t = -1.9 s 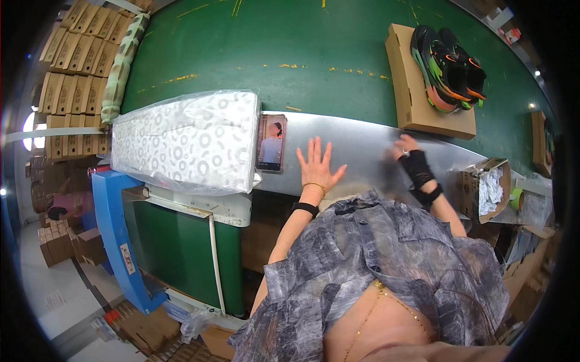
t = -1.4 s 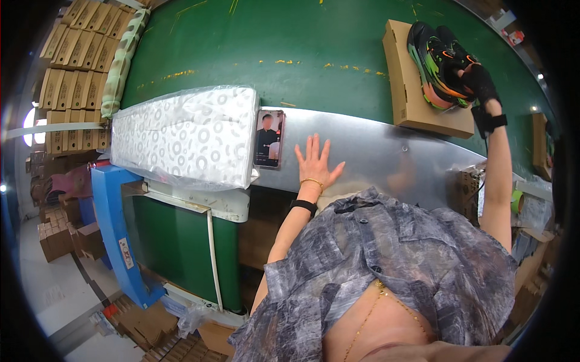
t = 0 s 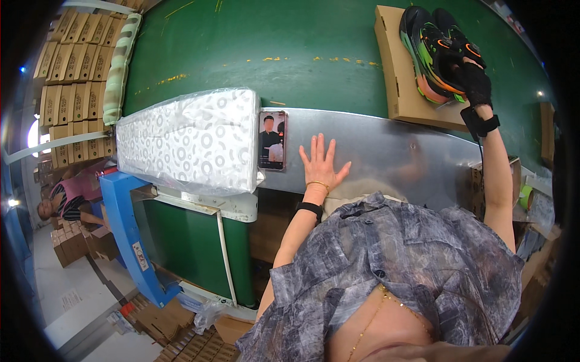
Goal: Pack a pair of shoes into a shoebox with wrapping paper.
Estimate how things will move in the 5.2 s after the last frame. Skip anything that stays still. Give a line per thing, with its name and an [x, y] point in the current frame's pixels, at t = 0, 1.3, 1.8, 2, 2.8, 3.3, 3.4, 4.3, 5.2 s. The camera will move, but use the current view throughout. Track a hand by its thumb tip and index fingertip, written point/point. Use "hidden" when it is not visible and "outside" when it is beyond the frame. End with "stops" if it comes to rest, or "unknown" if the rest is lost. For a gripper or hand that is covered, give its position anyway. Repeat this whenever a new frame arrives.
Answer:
brown cardboard shoebox: [412, 77] [412, 77] [412, 77] [412, 77] [412, 77] [412, 77] [420, 60] [446, 55] [426, 65]
black, green and orange sneaker: [428, 56] [484, 125] stops
black, green and orange sneaker: [458, 45] [501, 130] stops
right hand: [454, 64]/[461, 65] [457, 154]/[448, 139] [507, 172]/[507, 156] [503, 170]/[505, 155] [340, 89]/[333, 71] [357, 116]/[359, 87] [384, 109]/[385, 88] [470, 108]/[476, 94] [480, 193]/[482, 186]

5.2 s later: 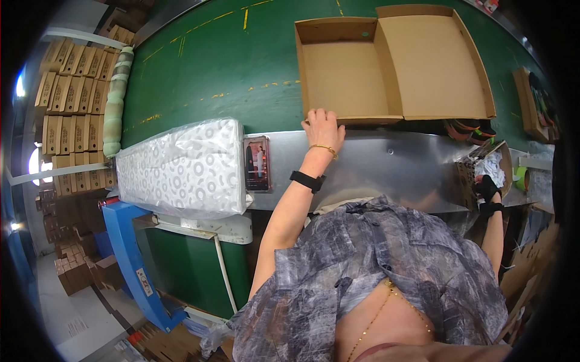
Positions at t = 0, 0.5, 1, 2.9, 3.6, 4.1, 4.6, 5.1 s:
brown cardboard shoebox: [390, 69] [378, 75] stops
black, green and orange sneaker: [459, 129] [459, 129] [459, 129] [459, 129] [430, 99] [395, 76] hidden hidden
black, green and orange sneaker: [481, 130] [481, 130] [481, 130] [481, 130] [481, 130] [481, 130] [481, 130] [444, 100]
patterned wrapping paper sheet: [181, 167] [181, 167] [184, 167] [364, 38] [369, 43] [356, 36] [346, 19] [330, 26]
small white desiccant packet: hidden [500, 145] [332, 110] hidden hidden hidden hidden hidden
left hand: [340, 128]/[332, 116] [268, 147]/[265, 141] [221, 165]/[205, 162] [301, 90]/[277, 75] [288, 91]/[287, 93] [280, 113]/[275, 111] [328, 72]/[308, 56] [333, 83]/[323, 70]
right hand: [475, 187]/[476, 179] [501, 145]/[504, 144] [375, 123]/[357, 93] [487, 44]/[493, 38] [439, 127]/[444, 121] [453, 113]/[446, 107] [321, 82]/[316, 83] [468, 111]/[476, 112]

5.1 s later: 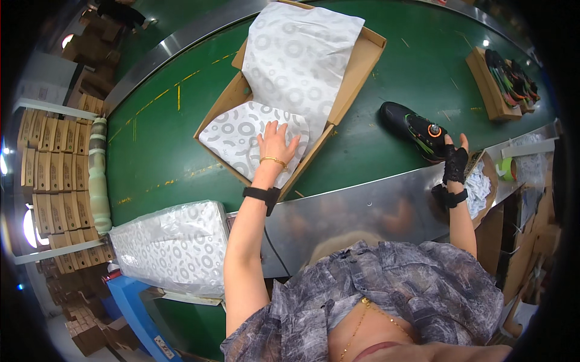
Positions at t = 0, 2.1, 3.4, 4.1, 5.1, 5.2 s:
brown cardboard shoebox: [290, 104] [257, 147] [198, 355] [198, 355] hidden hidden
left hand: [300, 145]/[289, 132] [257, 176]/[262, 176] [296, 261]/[271, 250] [309, 245]/[283, 230] [312, 243]/[286, 228] unknown
right hand: [442, 133]/[450, 130] [338, 149]/[314, 141] [386, 201]/[386, 180] [393, 219]/[394, 204] [399, 215]/[398, 202] [399, 215]/[398, 202]

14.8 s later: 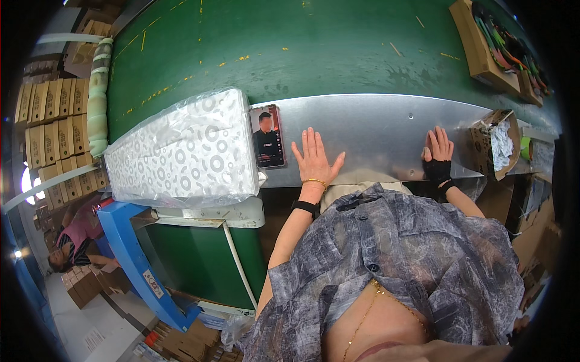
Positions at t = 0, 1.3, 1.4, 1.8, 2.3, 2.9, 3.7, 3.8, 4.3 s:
small carton of desiccant packets: [496, 145] [496, 145] [496, 145] [501, 134] [506, 145] [534, 147] stops
small white desiccant packet: hidden hidden hidden hidden hidden hidden [418, 119] [413, 119] [362, 135]
black, green and orange sneaker: [493, 40] [493, 40] [493, 40] [493, 40] [493, 40] [493, 40] [493, 40] [493, 40] [469, 25]
black, green and orange sneaker: [509, 44] [509, 44] [509, 44] [509, 44] [509, 44] [509, 44] [509, 44] [509, 44] [491, 26]
left hand: [342, 156]/[316, 133] [340, 156]/[314, 134] [338, 155]/[312, 134] [317, 159]/[293, 140] [311, 155]/[290, 135] [312, 156]/[290, 136] [422, 117]/[419, 115] [419, 114]/[415, 115] [362, 125]/[358, 123]
right hand: [431, 147]/[432, 132] [429, 146]/[431, 130] [427, 145]/[429, 130] [489, 152]/[503, 145] [495, 174]/[494, 175] [502, 158]/[504, 157] [434, 118]/[430, 92] [442, 108]/[439, 88] [481, 40]/[484, 34]

